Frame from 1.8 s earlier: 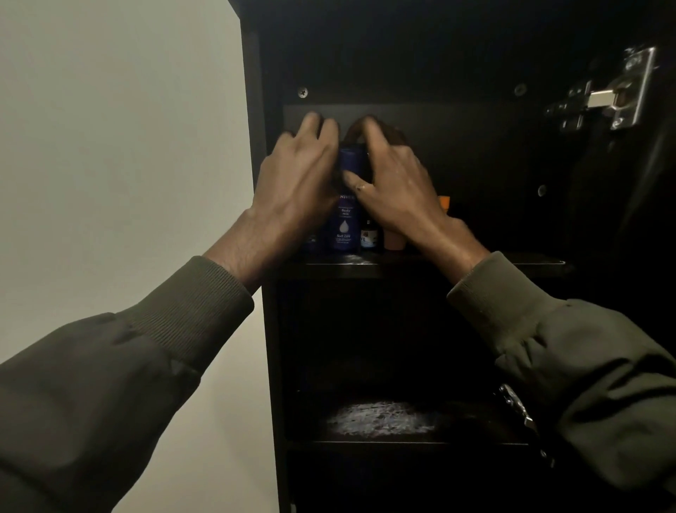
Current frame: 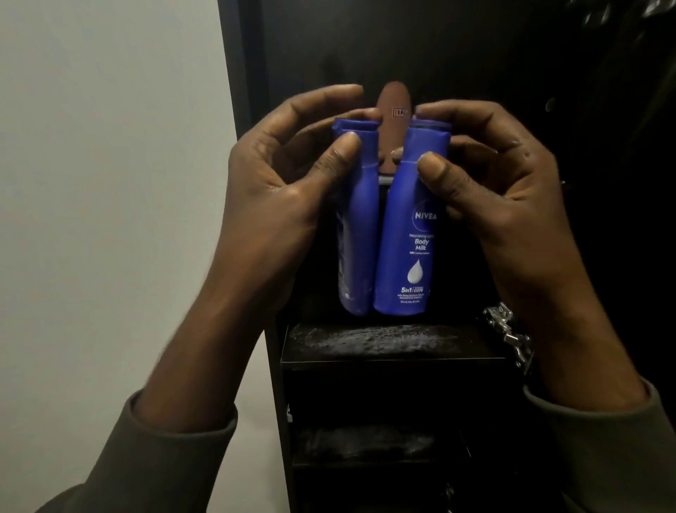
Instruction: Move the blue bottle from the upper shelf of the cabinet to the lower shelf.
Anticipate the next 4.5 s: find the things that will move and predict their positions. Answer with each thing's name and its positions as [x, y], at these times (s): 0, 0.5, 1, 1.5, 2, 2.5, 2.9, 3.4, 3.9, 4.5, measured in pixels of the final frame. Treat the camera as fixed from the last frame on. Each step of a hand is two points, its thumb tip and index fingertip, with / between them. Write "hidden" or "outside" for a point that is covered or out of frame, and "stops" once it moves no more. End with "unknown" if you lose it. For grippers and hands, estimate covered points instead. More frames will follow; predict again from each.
blue Nivea lotion bottle: [357, 222] [357, 317] [357, 383] [351, 466] outside outside outside outside outside hidden
blue Nivea lotion bottle: [412, 220] [410, 305] [408, 376] [378, 452] [371, 512] outside outside outside outside outside

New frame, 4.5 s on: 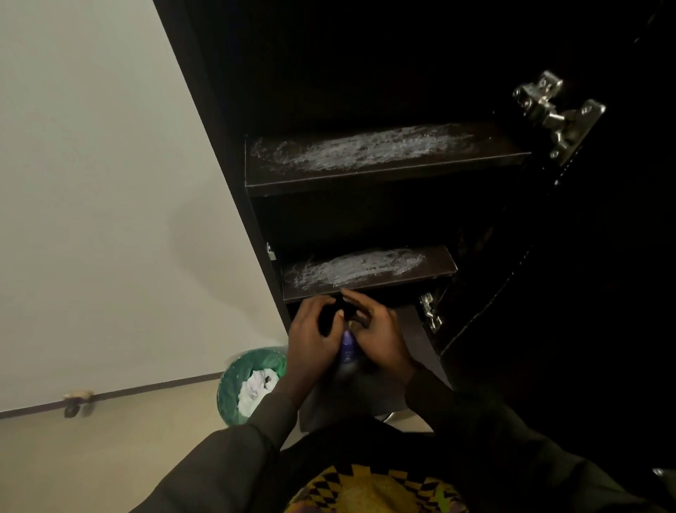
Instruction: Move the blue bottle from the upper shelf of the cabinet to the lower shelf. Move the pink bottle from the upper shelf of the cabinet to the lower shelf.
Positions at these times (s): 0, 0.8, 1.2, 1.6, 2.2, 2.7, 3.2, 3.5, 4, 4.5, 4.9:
pink squeeze bottle: hidden outside outside outside hidden hidden [373, 142] [355, 274] [354, 352] [352, 361] [345, 364]
small dark bottle with white label: hidden hidden outside outside outside outside [332, 167] [328, 289] [328, 360] [330, 373] [327, 374]
right hand: [355, 323]/[346, 292] outside outside outside unknown

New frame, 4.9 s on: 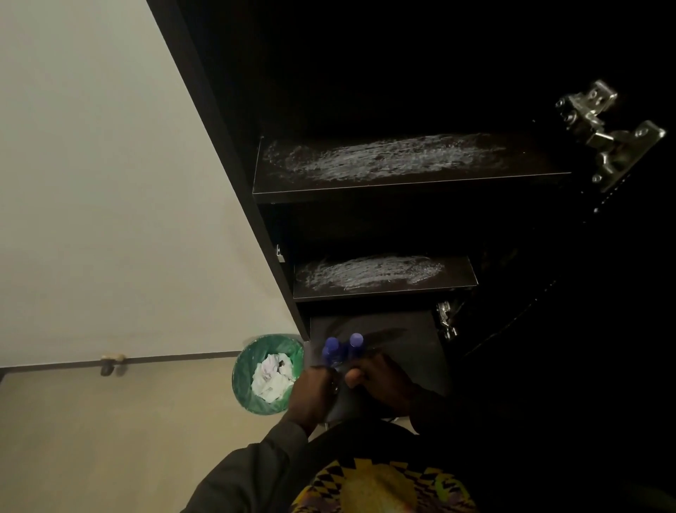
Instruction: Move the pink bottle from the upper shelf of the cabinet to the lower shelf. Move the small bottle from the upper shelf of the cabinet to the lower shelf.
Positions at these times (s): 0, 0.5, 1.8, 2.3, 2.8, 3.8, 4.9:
dark nail polish with white cap: hidden hidden hidden hidden outside hidden [348, 356]
orange-capped tube and red lip gloss: hidden hidden hidden hidden outside hidden [365, 352]
left hand: [337, 383]/[334, 389] [337, 386]/[334, 389] [335, 221]/[352, 256] unknown
right hand: [352, 370]/[352, 372] [351, 376]/[349, 370] [383, 237]/[381, 215] unknown

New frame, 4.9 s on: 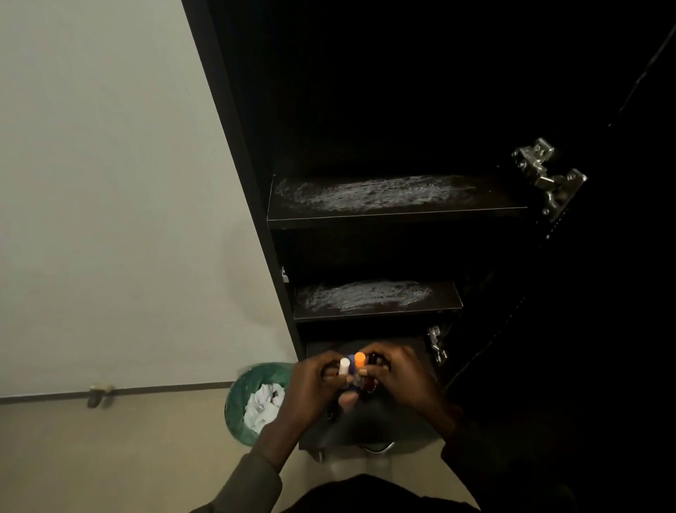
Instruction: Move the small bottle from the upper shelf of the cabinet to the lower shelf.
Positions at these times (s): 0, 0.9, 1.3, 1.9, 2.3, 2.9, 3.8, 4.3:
dark nail polish with white cap: [344, 371] [334, 426] stops
orange-capped tube and red lip gloss: [360, 367] [348, 416] [351, 420] stops
left hand: [350, 382]/[351, 371] [336, 432]/[331, 433] [339, 428]/[331, 428] [339, 424]/[334, 424] [338, 424]/[332, 423] [338, 423]/[330, 421] [338, 423]/[330, 422] [342, 428]/[329, 423]
right hand: [365, 372]/[357, 363] [349, 415]/[345, 399] [353, 417]/[345, 400] [351, 419]/[345, 408] [349, 419]/[342, 409] [347, 423]/[345, 418] [349, 422]/[346, 417] [352, 424]/[347, 410]

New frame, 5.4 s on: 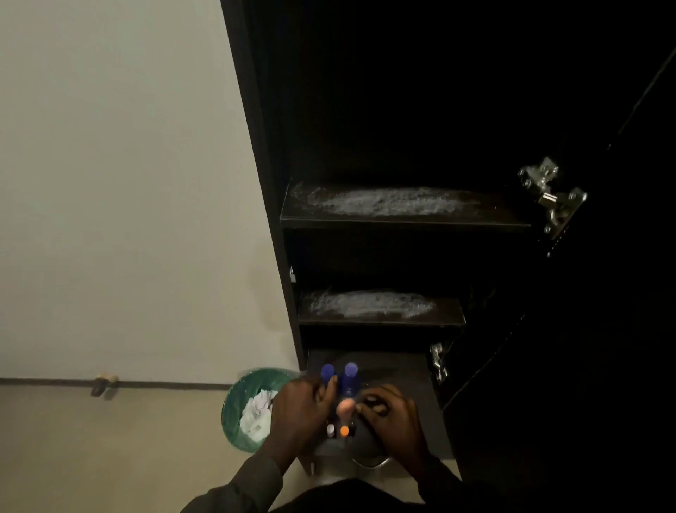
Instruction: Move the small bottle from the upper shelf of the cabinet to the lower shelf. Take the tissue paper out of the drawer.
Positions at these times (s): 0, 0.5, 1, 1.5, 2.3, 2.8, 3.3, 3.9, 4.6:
dark drawer with metal handle: [370, 461] [370, 461] [370, 461] [370, 461] [370, 461] [369, 481] [367, 507] stops
left hand: [334, 381]/[316, 404] [345, 338]/[333, 355] [352, 408]/[345, 435] [360, 468]/[353, 476] [348, 476]/[350, 477] unknown
right hand: [358, 410]/[360, 402] [355, 385]/[365, 364] [402, 435]/[395, 427] [395, 478]/[389, 472] [364, 497]/[368, 457] unknown

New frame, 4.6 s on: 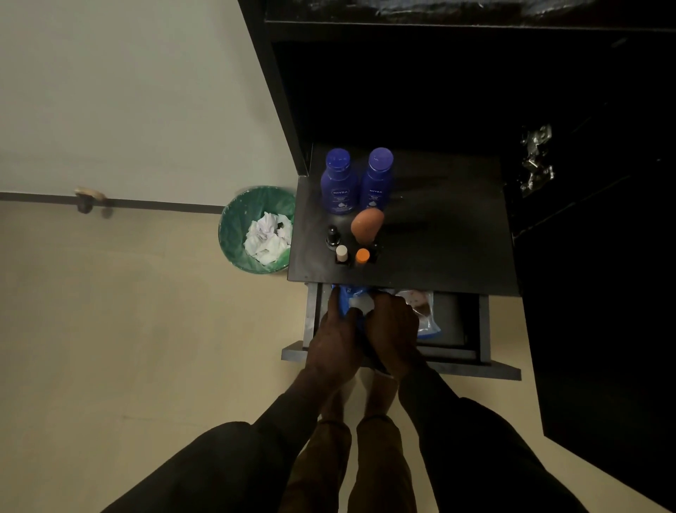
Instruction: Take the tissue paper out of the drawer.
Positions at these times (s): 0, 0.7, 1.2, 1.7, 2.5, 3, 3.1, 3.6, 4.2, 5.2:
left hand: [364, 332]/[356, 299] [357, 330]/[358, 309] [351, 327]/[356, 303] [350, 329]/[355, 308] [371, 329]/[371, 308] [372, 311]/[374, 302] [371, 316]/[373, 308] [367, 324]/[371, 306] [359, 315]/[368, 313] [352, 307]/[358, 304]
right hand: [362, 302]/[371, 292] [369, 308]/[372, 298] [372, 304]/[375, 293] [375, 297]/[374, 296] [383, 335]/[400, 325] [387, 332]/[389, 315] [387, 330]/[389, 317] [380, 317]/[385, 299] [385, 331]/[388, 314] [367, 320]/[375, 308]

